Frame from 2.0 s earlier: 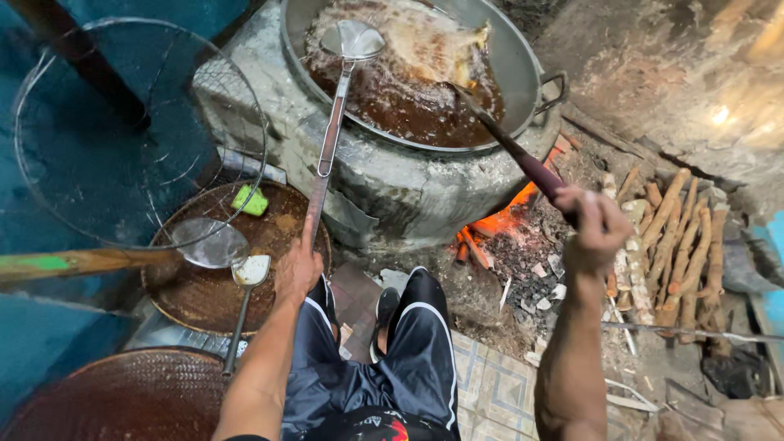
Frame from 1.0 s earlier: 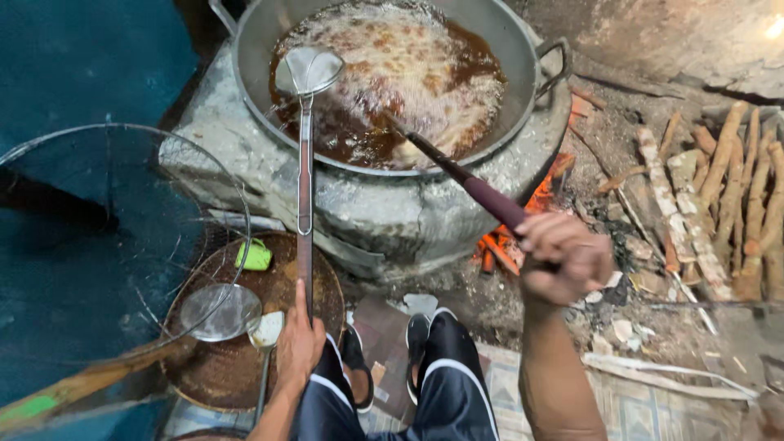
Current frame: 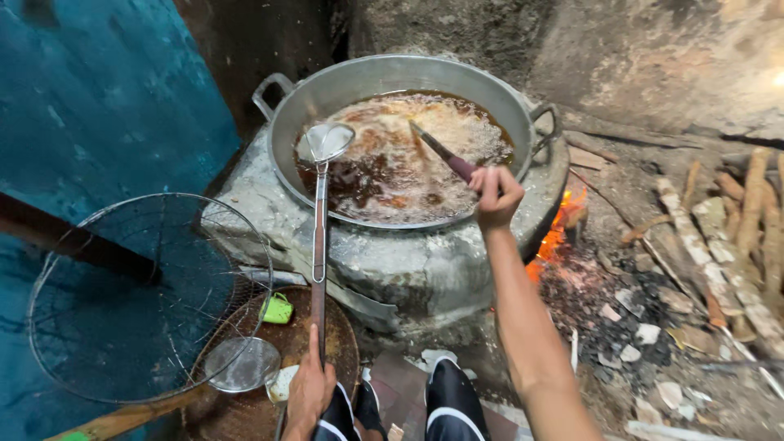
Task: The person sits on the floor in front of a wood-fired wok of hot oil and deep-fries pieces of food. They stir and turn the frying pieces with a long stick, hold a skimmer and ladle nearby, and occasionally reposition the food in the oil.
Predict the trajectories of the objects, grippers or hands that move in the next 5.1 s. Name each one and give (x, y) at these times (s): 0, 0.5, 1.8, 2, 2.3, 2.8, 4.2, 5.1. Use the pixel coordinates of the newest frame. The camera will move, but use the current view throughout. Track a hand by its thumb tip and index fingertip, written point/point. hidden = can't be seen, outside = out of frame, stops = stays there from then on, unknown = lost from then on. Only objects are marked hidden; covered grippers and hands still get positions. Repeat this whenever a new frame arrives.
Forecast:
long spatula with maroon handle: (453, 162) (488, 182) (514, 194) (460, 198) (417, 190) (398, 175) (497, 279) (447, 235)
right hand: (491, 167)/(481, 187) (549, 156)/(539, 183) (744, 110)/(699, 152) (624, 158)/(603, 172) (498, 167)/(492, 181) (427, 191)/(425, 200) (574, 329)/(554, 340) (525, 262)/(519, 269)

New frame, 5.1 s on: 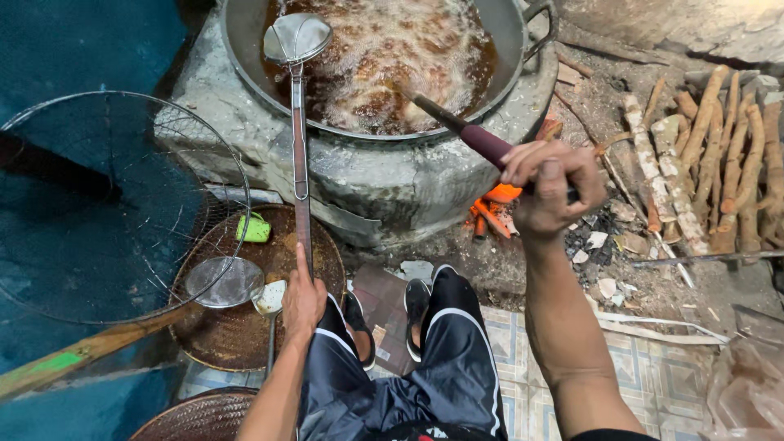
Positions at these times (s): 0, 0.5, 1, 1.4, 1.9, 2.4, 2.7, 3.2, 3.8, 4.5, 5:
long spatula with maroon handle: (468, 132) (433, 94) (414, 77) (436, 105) (495, 154) (514, 165) (471, 118) (423, 81) (408, 71) (409, 116) (441, 152)
right hand: (553, 160)/(543, 169) (473, 114)/(468, 128) (436, 118)/(433, 122) (446, 164)/(446, 166) (550, 223)/(537, 232) (663, 195)/(633, 219) (568, 112)/(551, 130) (465, 87)/(459, 103) (422, 113)/(424, 118) (421, 182)/(429, 158) (509, 227)/(508, 207)

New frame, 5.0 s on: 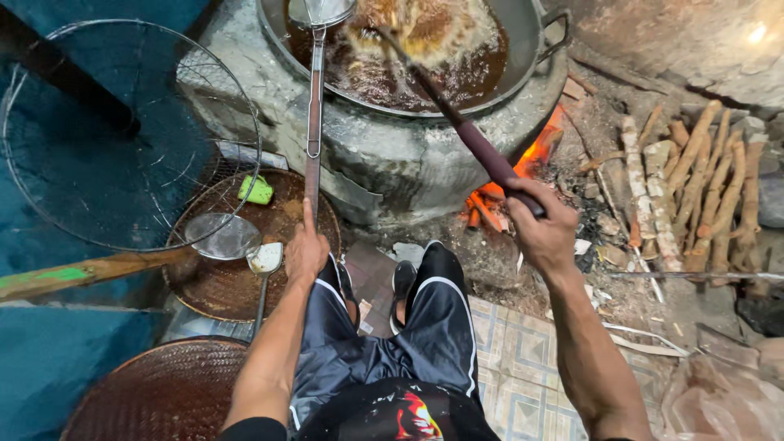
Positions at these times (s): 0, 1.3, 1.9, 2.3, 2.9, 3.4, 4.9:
long spatula with maroon handle: (458, 123) (396, 65) (444, 78) (490, 130) (504, 156) (456, 103) (513, 117)
right hand: (510, 199)/(512, 180) (422, 114)/(425, 105) (465, 138)/(463, 131) (535, 225)/(536, 213) (635, 252)/(600, 225) (534, 157)/(516, 142) (599, 198)/(590, 186)

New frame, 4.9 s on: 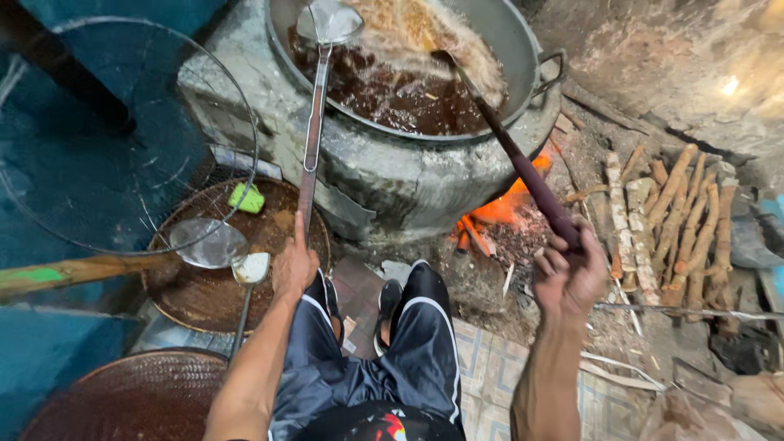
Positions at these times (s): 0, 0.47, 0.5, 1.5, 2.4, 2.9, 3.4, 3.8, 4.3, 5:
long spatula with maroon handle: (512, 149) (524, 171) (519, 168) (442, 88) (460, 146) (508, 183) (470, 151) (450, 112) (439, 98) (453, 153)
right hand: (591, 234)/(582, 222) (626, 264)/(607, 246) (623, 261)/(604, 243) (459, 142)/(457, 133) (521, 232)/(515, 219) (600, 293)/(591, 275) (523, 227)/(516, 213) (477, 174)/(474, 165) (463, 157)/(460, 147) (533, 257)/(524, 241)

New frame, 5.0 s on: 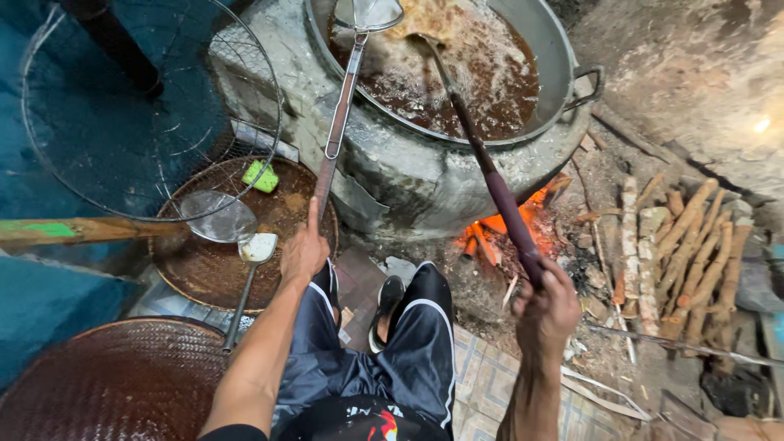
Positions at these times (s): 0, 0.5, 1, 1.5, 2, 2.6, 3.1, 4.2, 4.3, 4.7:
long spatula with maroon handle: (483, 159) (524, 203) (504, 148) (485, 105) (466, 105) (499, 161) (525, 209) (463, 102) (462, 90) (475, 55)
right hand: (551, 277)/(543, 258) (658, 348)/(637, 330) (577, 234)/(572, 214) (515, 169)/(514, 157) (478, 176)/(486, 158) (558, 276)/(563, 250) (674, 358)/(675, 317) (481, 149)/(491, 141) (478, 134)/(489, 126) (500, 82)/(503, 80)

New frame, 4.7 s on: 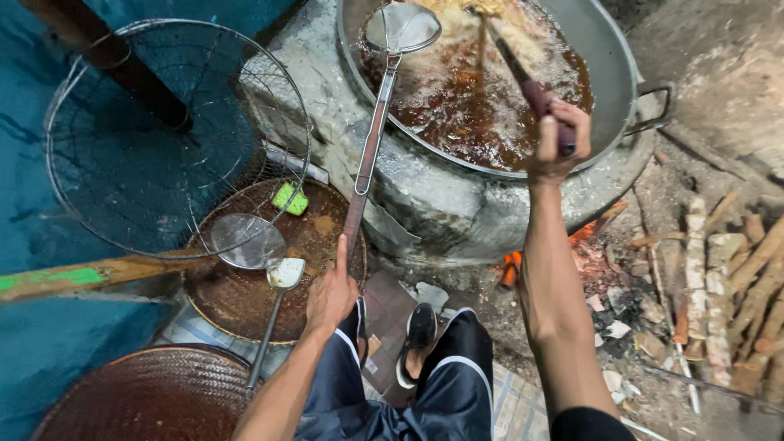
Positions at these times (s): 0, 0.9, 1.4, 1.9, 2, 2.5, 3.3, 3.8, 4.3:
long spatula with maroon handle: (526, 83) (560, 114) (618, 173) (733, 226) (760, 222) (655, 159) (548, 85) (547, 73) (553, 123)
left hand: (349, 280)/(337, 235) (354, 274)/(339, 227) (354, 270)/(340, 220) (358, 270)/(343, 220) (356, 271)/(340, 221) (350, 275)/(336, 230) (347, 283)/(333, 237) (350, 279)/(333, 232) (348, 273)/(333, 227)
right hand: (555, 113)/(558, 111) (665, 132)/(659, 136) outside/(781, 201) outside outside outside (616, 116)/(608, 123) (639, 103)/(620, 109) (673, 150)/(654, 157)

